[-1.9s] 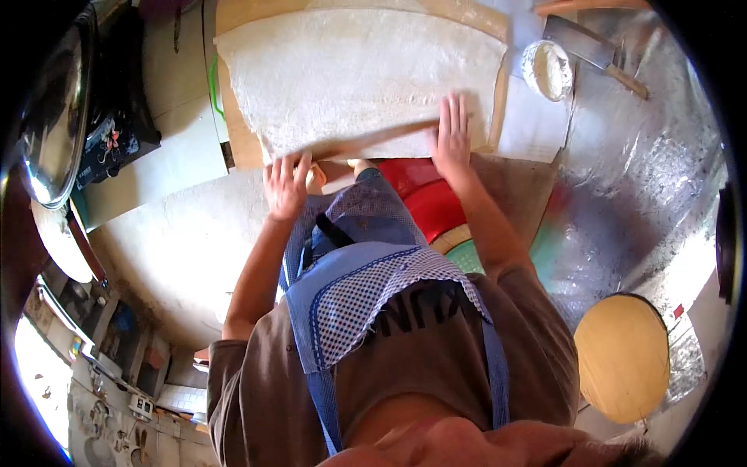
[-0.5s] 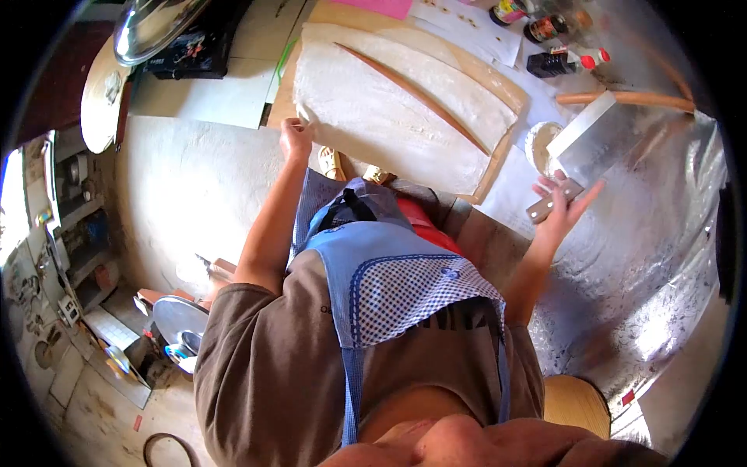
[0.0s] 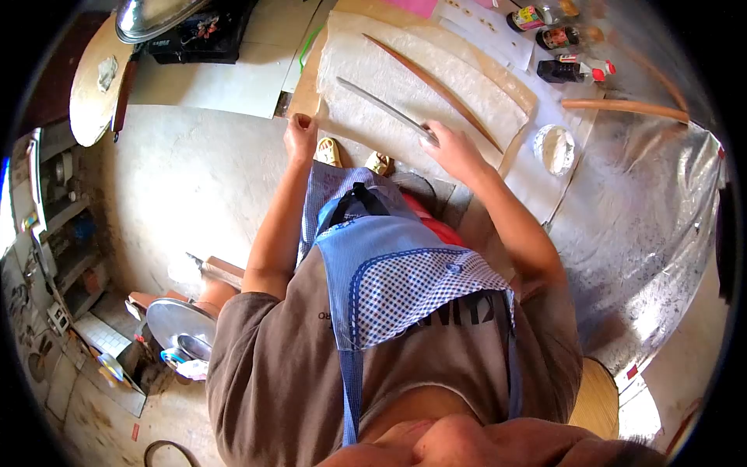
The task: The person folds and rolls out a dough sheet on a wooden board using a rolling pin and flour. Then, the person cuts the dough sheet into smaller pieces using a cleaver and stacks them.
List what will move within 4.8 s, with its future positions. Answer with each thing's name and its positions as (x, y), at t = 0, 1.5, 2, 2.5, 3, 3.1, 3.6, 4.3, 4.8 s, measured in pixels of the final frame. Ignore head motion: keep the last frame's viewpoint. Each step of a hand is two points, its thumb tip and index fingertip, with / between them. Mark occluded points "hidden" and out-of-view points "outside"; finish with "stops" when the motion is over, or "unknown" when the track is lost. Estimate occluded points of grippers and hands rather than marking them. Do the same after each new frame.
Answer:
steel cleaver with wooden handle: (391, 111) (462, 145) (513, 183) (531, 210) (447, 177) (426, 173) (370, 157) (351, 149) (356, 148)
left hand: (315, 122)/(310, 124) (352, 132)/(358, 115) (353, 132)/(362, 115) (353, 131)/(361, 114) (328, 114)/(312, 105) (334, 111)/(319, 110) (331, 111)/(320, 115) (332, 111)/(320, 115) (325, 105)/(314, 108)
right hand: (423, 143)/(429, 127) (489, 178)/(487, 160) (531, 212)/(530, 200) (537, 238)/(539, 227) (448, 218)/(452, 206) (429, 215)/(434, 203) (363, 203)/(371, 193) (342, 186)/(353, 183) (341, 187)/(353, 182)

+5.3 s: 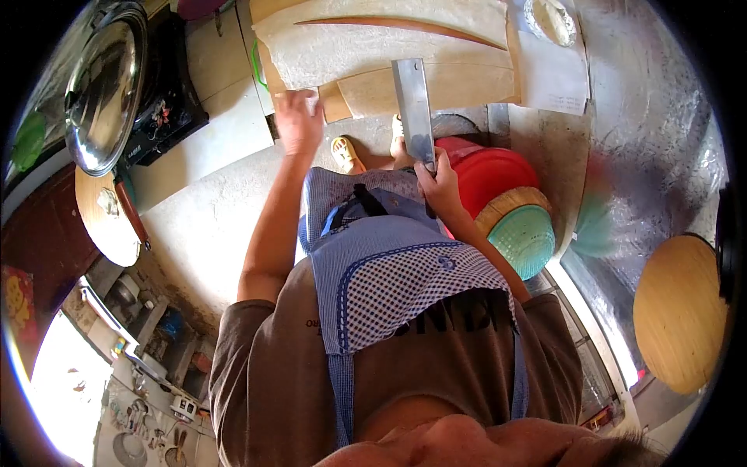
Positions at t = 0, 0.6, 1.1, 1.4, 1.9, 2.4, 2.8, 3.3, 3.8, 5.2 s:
steel cleaver with wooden handle: (416, 119) (407, 118) (399, 116) (401, 116) (403, 118) (414, 120) (405, 122) (410, 122) (453, 116) (506, 72)
small square dough piece: hidden hidden hidden (368, 95) (368, 95) (368, 92) (366, 92) (333, 96) (307, 107) (307, 107)
left hand: (325, 103)/(312, 95) (356, 101)/(342, 97) (355, 99)/(346, 99) (355, 96)/(350, 97) (353, 93)/(345, 88) (350, 89)/(345, 84) (351, 89)/(346, 83) (318, 97)/(311, 92) (361, 82)/(360, 73) outside
right hand: (417, 164)/(424, 153) (413, 159)/(420, 147) (406, 159)/(415, 149) (408, 160)/(416, 149) (410, 159)/(416, 148) (420, 165)/(429, 150) (414, 167)/(420, 154) (415, 167)/(422, 154) (447, 162)/(452, 153) (501, 113)/(506, 107)

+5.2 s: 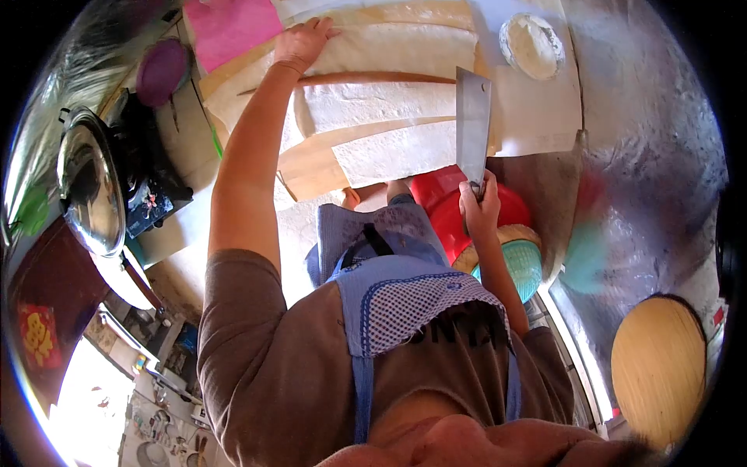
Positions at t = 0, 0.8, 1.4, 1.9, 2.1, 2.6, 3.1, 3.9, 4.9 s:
steel cleaver with wooden handle: (473, 131) (410, 197) (384, 223) (374, 211) (378, 223) (436, 239) (443, 226) (416, 213) (466, 223)
small square dough piece: hidden hidden hidden (356, 157) (345, 159) (321, 165) (321, 165) (321, 165) hidden
small square dough piece: hidden hidden hidden hidden hidden hidden hidden (380, 161) (339, 173)
left hand: (336, 33)/(323, 27) (353, 144)/(344, 140) (345, 151)/(337, 139) (342, 152)/(333, 146) (333, 153)/(327, 149) (379, 146)/(369, 133) (370, 139)/(362, 134) (363, 147)/(358, 138) (400, 145)/(388, 138)
right hand: (463, 184)/(471, 173) (414, 235)/(422, 217) (391, 236)/(401, 218) (383, 229)/(389, 218) (385, 225)/(393, 213) (418, 234)/(430, 221) (420, 230)/(428, 215) (401, 222)/(410, 210) (435, 226)/(446, 212)

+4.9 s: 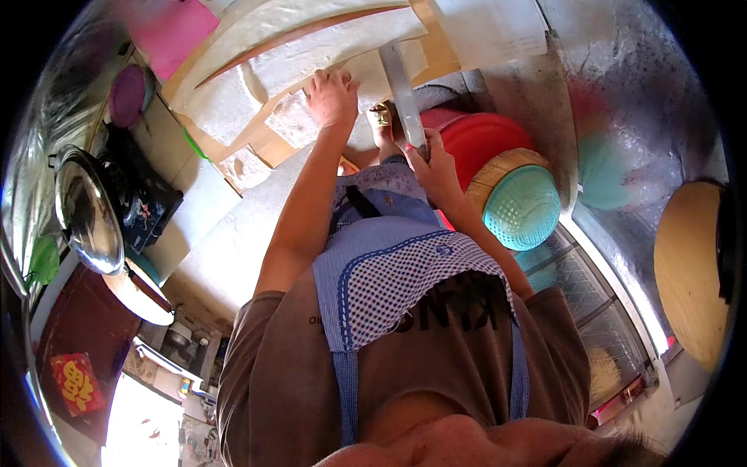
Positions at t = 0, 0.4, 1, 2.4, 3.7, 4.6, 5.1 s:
steel cleaver with wooden handle: (404, 99) (385, 100) (380, 105) outside stops
small square dough piece: hidden (353, 88) (339, 93) (295, 118) hidden hidden hidden
small square dough piece: hidden hidden (389, 67) (390, 70) (276, 132) (269, 135) (255, 145)
left hand: (356, 84)/(343, 81) (340, 91)/(329, 90) (332, 96)/(321, 90) (367, 77)/(356, 76) (264, 141)/(257, 139) (280, 133)/(259, 131) (292, 141)/(280, 132)
right hand: (409, 148)/(419, 134) (401, 153)/(409, 131) (395, 151)/(402, 134) (584, 1)/(577, 0) (297, 113)/(300, 98) (306, 102)/(312, 86) (298, 127)/(295, 112)

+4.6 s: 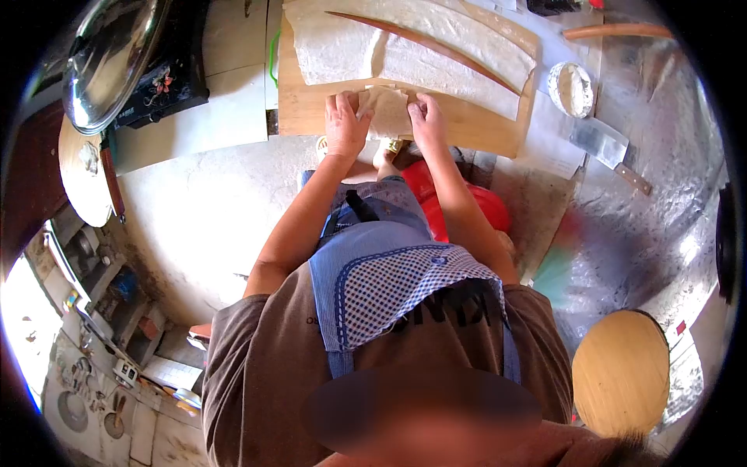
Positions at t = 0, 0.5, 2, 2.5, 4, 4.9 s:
tapered wooden rolling pin: (430, 43) (430, 43) (430, 43) (428, 46) (463, 108) (457, 132)
large floured dough sheet: (417, 51) (417, 51) (417, 51) (412, 51) (406, 75) (415, 73)
small square dough piece: (386, 112) (373, 111) (74, 204) hidden hidden hidden
left hand: (370, 112)/(352, 96) (373, 125)/(366, 110) (253, 150)/(253, 143) (322, 87)/(309, 69) (293, 111)/(285, 110) (423, 117)/(429, 109)
right hand: (406, 105)/(416, 95) (385, 118)/(393, 105) (399, 134)/(401, 128) (472, 69)/(479, 58) (504, 134)/(509, 123) (504, 140)/(524, 121)

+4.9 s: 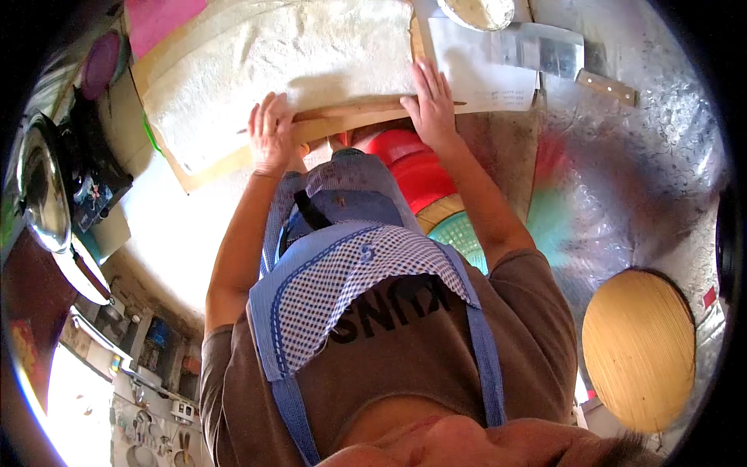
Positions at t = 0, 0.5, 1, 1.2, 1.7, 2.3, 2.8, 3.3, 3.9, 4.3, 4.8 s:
tapered wooden rolling pin: (350, 110) (356, 109) (354, 108) (354, 82) (355, 58) (354, 54) (349, 88) (389, 64) (409, 57) (411, 58) (407, 51)
left hand: (290, 120)/(292, 108) (295, 132)/(300, 116) (292, 131)/(300, 114) (286, 112)/(292, 94) (304, 68)/(297, 31) (304, 46)/(286, 11) (303, 91)/(306, 51) (412, 73)/(431, 40) (441, 65)/(467, 43) (449, 74)/(472, 53) (451, 52)/(478, 28)
right hand: (399, 98)/(413, 65) (403, 97)/(415, 66) (406, 98)/(423, 65) (408, 60)/(423, 32) (408, 46)/(424, 19) (414, 49)/(433, 20) (418, 127)/(428, 116) (403, 136)/(415, 133) (411, 122)/(423, 122) (411, 126)/(425, 127) (412, 121)/(429, 121)

